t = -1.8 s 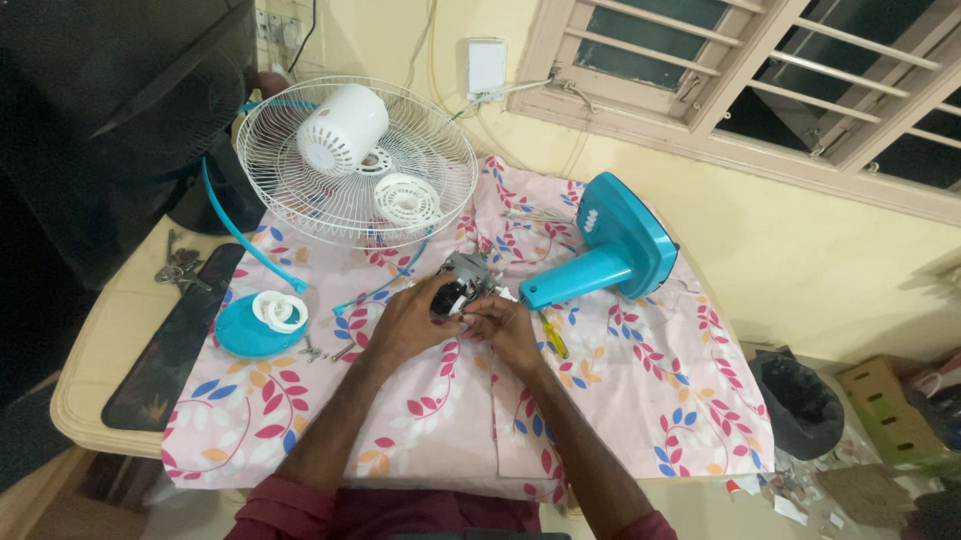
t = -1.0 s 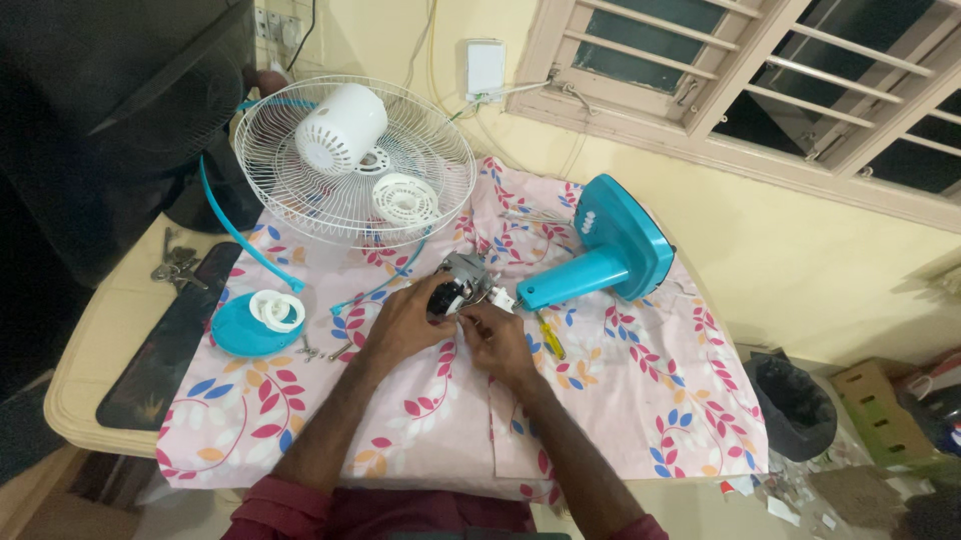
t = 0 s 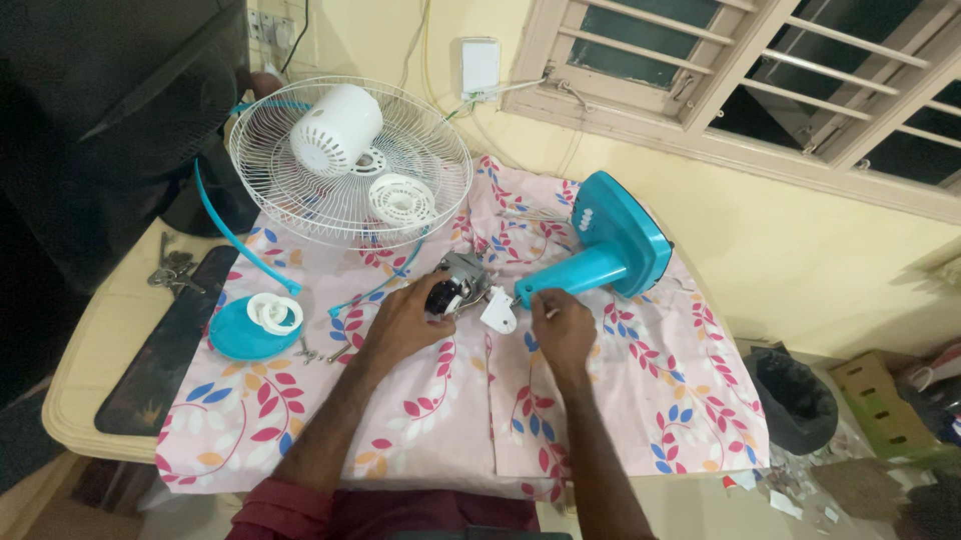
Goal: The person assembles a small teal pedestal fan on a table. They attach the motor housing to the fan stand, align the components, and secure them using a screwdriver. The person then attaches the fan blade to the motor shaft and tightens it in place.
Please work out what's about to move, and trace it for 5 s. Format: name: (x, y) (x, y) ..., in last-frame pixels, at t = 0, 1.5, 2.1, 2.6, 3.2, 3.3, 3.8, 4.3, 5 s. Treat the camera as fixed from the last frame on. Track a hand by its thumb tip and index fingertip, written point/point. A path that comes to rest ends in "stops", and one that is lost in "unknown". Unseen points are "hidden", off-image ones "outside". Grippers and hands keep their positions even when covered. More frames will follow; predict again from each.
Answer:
small yellow screwdriver: (547, 314) (487, 328) (494, 304) (491, 274) (501, 300) (502, 301) (500, 316) (493, 329) (492, 328)
left hand: (446, 319)/(444, 273) (448, 315)/(444, 283) (449, 316)/(445, 289) (446, 322)/(444, 299) (447, 323)/(451, 295) stops
right hand: (536, 299)/(541, 296) (481, 334)/(491, 327) (486, 304)/(497, 299) (484, 277)/(491, 271) (493, 302)/(503, 301) (493, 304)/(504, 302) (492, 318)/(502, 314) (486, 332)/(496, 331) (488, 329)/(492, 330)

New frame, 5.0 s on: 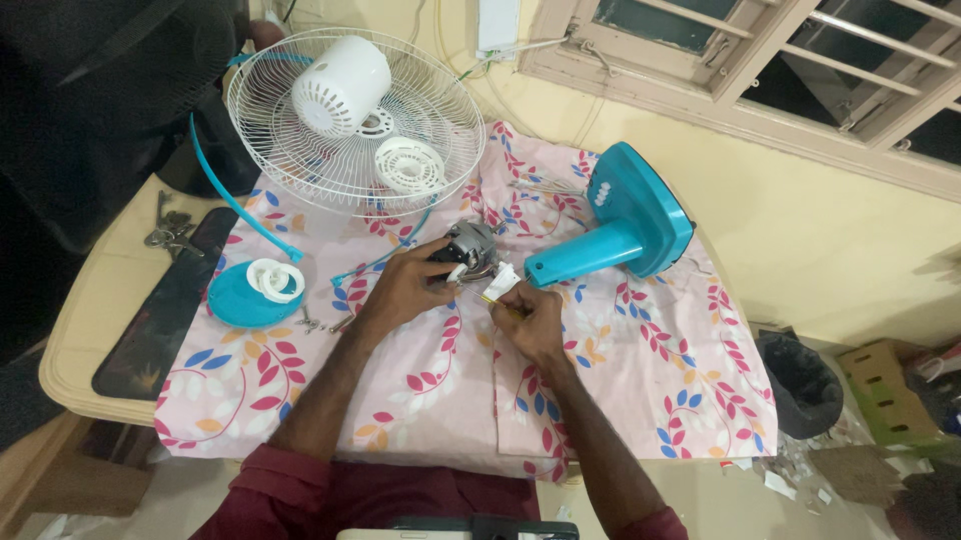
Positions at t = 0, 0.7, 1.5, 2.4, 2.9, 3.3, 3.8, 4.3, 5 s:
small yellow screwdriver: (502, 305) (500, 308) (492, 305) (490, 308) (487, 303) (491, 306) (487, 306) (483, 303) (479, 309)
right hand: (497, 305)/(501, 305) (490, 303)/(496, 299) (485, 306)/(492, 295) (481, 310)/(495, 300) (483, 301)/(491, 300) (484, 311)/(494, 298) (483, 303)/(492, 300) (481, 306)/(486, 300) (477, 311)/(483, 303)

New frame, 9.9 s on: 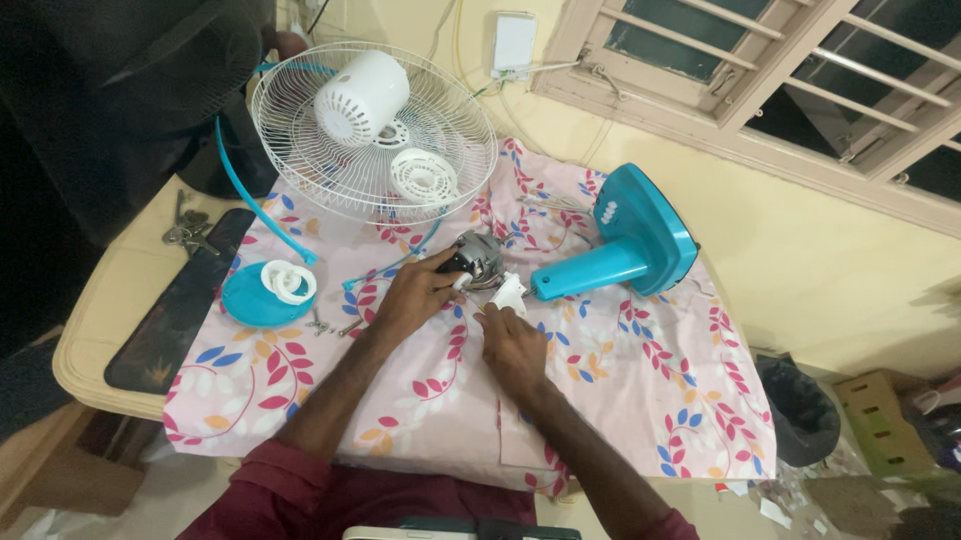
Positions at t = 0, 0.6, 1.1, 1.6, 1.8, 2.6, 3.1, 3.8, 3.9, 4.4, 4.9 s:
right hand: (480, 319)/(487, 311) (486, 312)/(484, 326) (479, 309)/(491, 308) (477, 312)/(483, 303) (477, 314)/(482, 305) (480, 308)/(483, 305) (476, 308)/(482, 308) (479, 303)/(479, 316) stops

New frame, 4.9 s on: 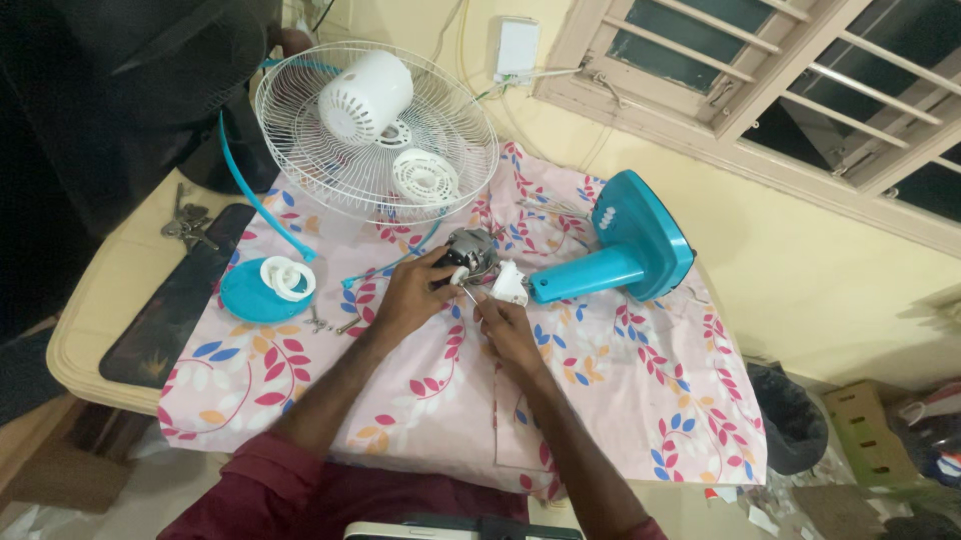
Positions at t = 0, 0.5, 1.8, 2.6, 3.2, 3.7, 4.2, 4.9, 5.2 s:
left hand: (461, 294)/(457, 267) (468, 301)/(462, 276) (483, 301)/(473, 282) (480, 300)/(467, 280) (476, 297)/(467, 276) stops
right hand: (482, 299)/(478, 324) (487, 305)/(490, 323) (765, 418)/(778, 407) (790, 431)/(791, 422) (511, 321)/(509, 305) (507, 314)/(511, 304) (504, 314)/(508, 304) stops

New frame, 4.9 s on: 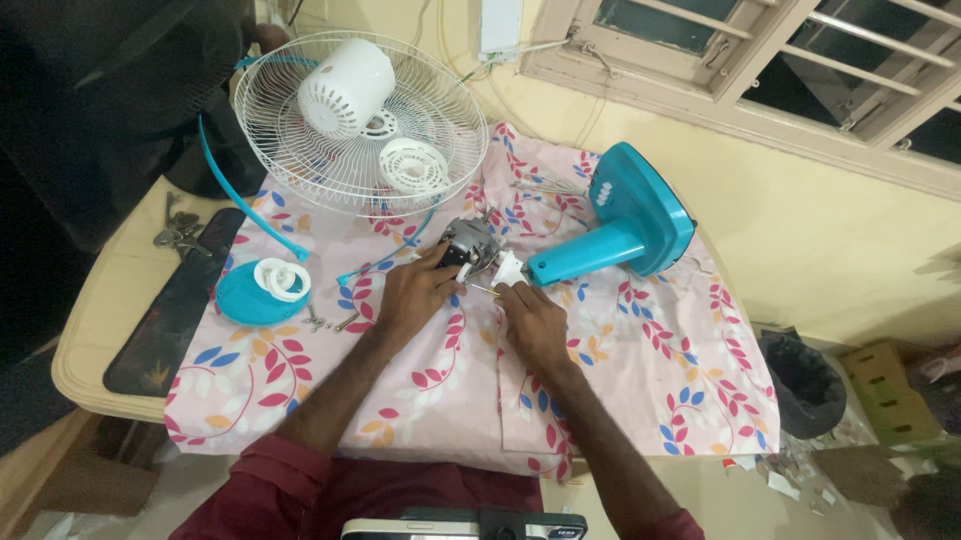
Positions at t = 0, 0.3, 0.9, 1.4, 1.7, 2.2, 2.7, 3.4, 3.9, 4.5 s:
teal fan stand: (631, 226) (631, 226) (631, 226) (628, 231) (638, 236) (645, 240) (648, 238) (650, 242) (633, 241) (628, 239)
yellow and black screwdriver: (497, 295) (494, 296) (605, 287) (591, 286) (593, 287) (592, 286) (614, 278) (616, 279) (600, 276) (578, 287)
left hand: (459, 286)/(460, 269) (463, 287)/(460, 269) (466, 284)/(448, 255) (458, 291)/(457, 239) (456, 278)/(451, 231) (462, 275)/(458, 238) (468, 278)/(459, 241) (478, 283)/(467, 244) (475, 284)/(469, 244) (477, 305)/(454, 232)
right hand: (503, 304)/(498, 293) (501, 303)/(496, 295) (588, 267)/(595, 275) (588, 255)/(585, 249) (595, 262)/(597, 251) (595, 261)/(595, 250) (597, 257)/(598, 247) (590, 254)/(599, 250) (574, 252)/(588, 244) (576, 262)/(583, 255)

